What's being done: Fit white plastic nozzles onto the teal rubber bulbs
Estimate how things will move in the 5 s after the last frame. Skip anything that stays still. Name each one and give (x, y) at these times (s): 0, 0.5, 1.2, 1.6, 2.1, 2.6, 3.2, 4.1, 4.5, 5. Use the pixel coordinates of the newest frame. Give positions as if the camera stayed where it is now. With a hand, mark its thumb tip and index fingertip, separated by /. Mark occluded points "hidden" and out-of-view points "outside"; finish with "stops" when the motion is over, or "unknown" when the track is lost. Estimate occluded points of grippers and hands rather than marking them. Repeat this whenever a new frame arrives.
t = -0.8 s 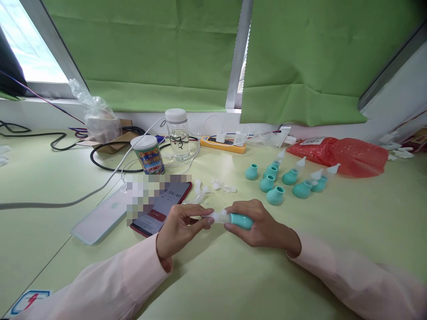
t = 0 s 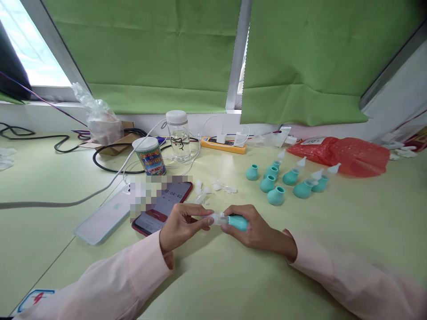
teal rubber bulb: (238, 223) (250, 195) (255, 186) stops
white pointed nozzle tip: (213, 219) (243, 176) (261, 170) stops
translucent nozzle base: hidden hidden (201, 196) (206, 201) (208, 197) (202, 202) (211, 214) (212, 218) stops
left hand: (216, 220)/(218, 217) (202, 205)/(207, 198) (195, 208)/(205, 202) (202, 211)/(209, 208) (202, 206)/(206, 204) (202, 204)/(204, 197) (214, 220)/(214, 213) (214, 219)/(215, 218) stops
right hand: (222, 226)/(223, 222) (243, 188)/(246, 182) (259, 173)/(263, 168) (259, 167)/(262, 170) (238, 200)/(231, 191) (215, 224)/(205, 209) (222, 209)/(214, 209) (220, 218)/(217, 219) (218, 217)/(217, 218) (216, 220)/(216, 217)

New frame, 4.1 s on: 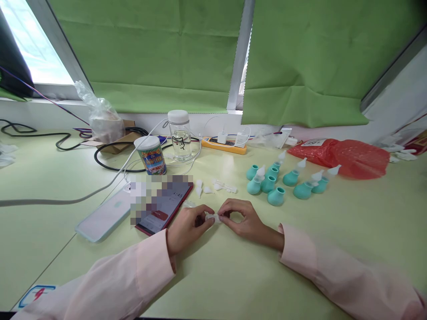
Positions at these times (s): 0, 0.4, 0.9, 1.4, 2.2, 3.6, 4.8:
teal rubber bulb: (276, 197) (276, 197) (276, 197) (276, 197) (276, 197) (276, 196) (237, 230)
translucent nozzle base: (213, 218) (213, 218) (214, 218) (218, 222) (212, 227) (214, 218) (221, 223)
left hand: (214, 219)/(215, 217) (215, 218)/(216, 217) (215, 218)/(216, 218) (216, 219)/(218, 221) (221, 230)/(215, 228) (215, 220)/(220, 211) (221, 222)/(220, 232)
right hand: (221, 217)/(218, 218) (219, 217)/(218, 218) (217, 220)/(216, 217) (219, 219)/(216, 223) (232, 193)/(226, 188) (276, 199)/(283, 195) (235, 230)/(229, 226)

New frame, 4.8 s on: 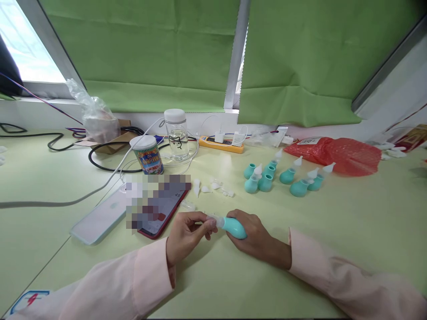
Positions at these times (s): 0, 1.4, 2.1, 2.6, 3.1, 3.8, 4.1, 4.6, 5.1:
teal rubber bulb: (235, 228) (246, 220) (243, 218) (244, 222) (242, 222) (239, 227) (237, 228) (239, 226) (239, 229)
white pointed nozzle tip: (206, 188) (206, 188) hidden hidden (218, 208) stops
translucent nozzle base: (219, 222) (234, 214) (231, 210) (231, 216) (229, 215) (226, 218) stops
left hand: (219, 221)/(218, 231) (187, 212)/(197, 204) (208, 204)/(215, 193) (200, 201)/(209, 196) (217, 206)/(216, 204) (219, 208)/(218, 209) (221, 209)/(219, 218) stops
right hand: (232, 229)/(227, 225) (233, 223)/(235, 226) (230, 218)/(230, 218) (232, 225)/(232, 225) (229, 222)/(228, 220) (227, 225)/(222, 218) (226, 225)/(222, 218) stops

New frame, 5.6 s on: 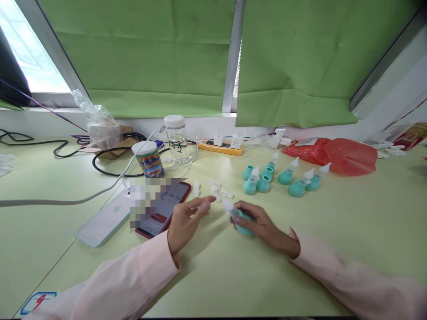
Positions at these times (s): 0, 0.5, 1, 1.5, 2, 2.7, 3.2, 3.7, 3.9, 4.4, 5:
teal rubber bulb: (244, 224) (284, 188) (279, 191) stops
teal rubber bulb: (264, 184) (264, 184) (264, 184) (263, 183) (264, 187) (230, 221) (234, 204) stops
white pointed nozzle tip: (228, 205) (284, 171) (292, 178) hidden hidden (289, 177) stops
translucent nozzle base: (235, 212) (284, 179) (287, 183) hidden hidden (284, 183) stops
translucent nozzle base: (216, 197) (216, 197) (216, 197) (216, 197) (216, 197) (216, 197) (216, 197) (220, 207) (222, 211) (227, 224) (225, 225)
left hand: (210, 203)/(215, 201) (205, 214)/(207, 214) (208, 215)/(214, 214) (211, 218)/(213, 220) (209, 218)/(213, 225) (217, 215)/(217, 214) (215, 216)/(215, 215) (212, 211)/(213, 209) (212, 211)/(212, 208) (212, 214)/(214, 209) (224, 225)/(224, 221)
right hand: (236, 218)/(235, 219) (280, 182)/(284, 182) (277, 179)/(287, 166) (267, 181)/(270, 183) (265, 190)/(267, 188) (227, 229)/(222, 216) (235, 204)/(236, 191) (216, 198)/(214, 196) (222, 196)/(216, 197) (224, 227)/(219, 218) (224, 222)/(219, 227)

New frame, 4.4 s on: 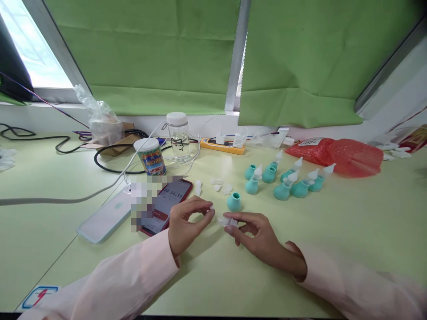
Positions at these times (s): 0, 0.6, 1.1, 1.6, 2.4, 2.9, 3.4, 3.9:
teal rubber bulb: (234, 203) (234, 203) (234, 203) (234, 203) (234, 203) (235, 204) (243, 220) (244, 226)
translucent nozzle base: (229, 223) (227, 224) (227, 224) (226, 225) (225, 223) (220, 213) (225, 215) (227, 223)
left hand: (214, 213)/(216, 208) (226, 224)/(226, 221) (222, 228)/(230, 219) (222, 228)/(226, 221) (224, 228)/(228, 217) (219, 220)/(220, 210) (224, 222)/(223, 207) (226, 228)/(227, 227)
right hand: (226, 226)/(221, 217) (226, 221)/(221, 226) (228, 219)/(222, 228) (228, 217)/(225, 232) (233, 218)/(227, 224) (235, 208)/(236, 197) (238, 224)/(234, 216) (238, 225)/(235, 223)

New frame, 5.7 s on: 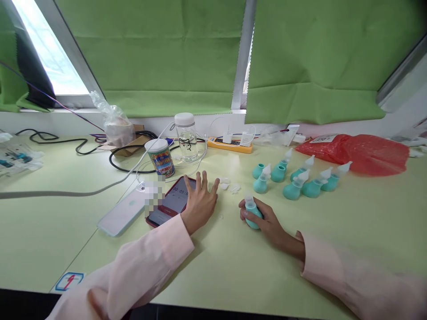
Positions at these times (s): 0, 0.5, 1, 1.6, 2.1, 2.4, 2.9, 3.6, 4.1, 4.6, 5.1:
teal rubber bulb: (253, 217) (253, 219) (250, 222) (248, 225) (248, 229) (251, 226) (275, 195) (275, 199) stops
white pointed nozzle tip: (209, 189) (215, 199) (222, 211) (225, 213) (226, 218) (227, 216) (290, 182) (286, 184) stops
translucent nozzle base: (250, 203) (249, 207) (237, 214) (235, 216) (235, 221) (237, 219) (283, 187) (281, 191) stops
translucent nozzle base: (235, 188) (235, 188) (235, 188) (235, 188) (235, 188) (235, 188) (235, 188) (232, 201) (229, 211) (230, 218) (232, 217)
left hand: (213, 195)/(219, 181) (211, 198)/(223, 194) (228, 217)/(227, 207) (230, 213)/(230, 210) (230, 220)/(232, 218) (234, 222)/(235, 213) (215, 211)/(218, 205) (224, 220)/(224, 213) (224, 211)/(224, 210) (228, 216)/(231, 214) (225, 216)/(229, 209)
right hand: (243, 211)/(242, 210) (243, 215)/(242, 216) (239, 222)/(236, 212) (237, 223)/(232, 211) (236, 228)/(230, 217) (239, 225)/(233, 213) (278, 188)/(281, 181) (245, 196)/(228, 187) (230, 216)/(226, 205) (231, 220)/(223, 207) (233, 215)/(223, 209)

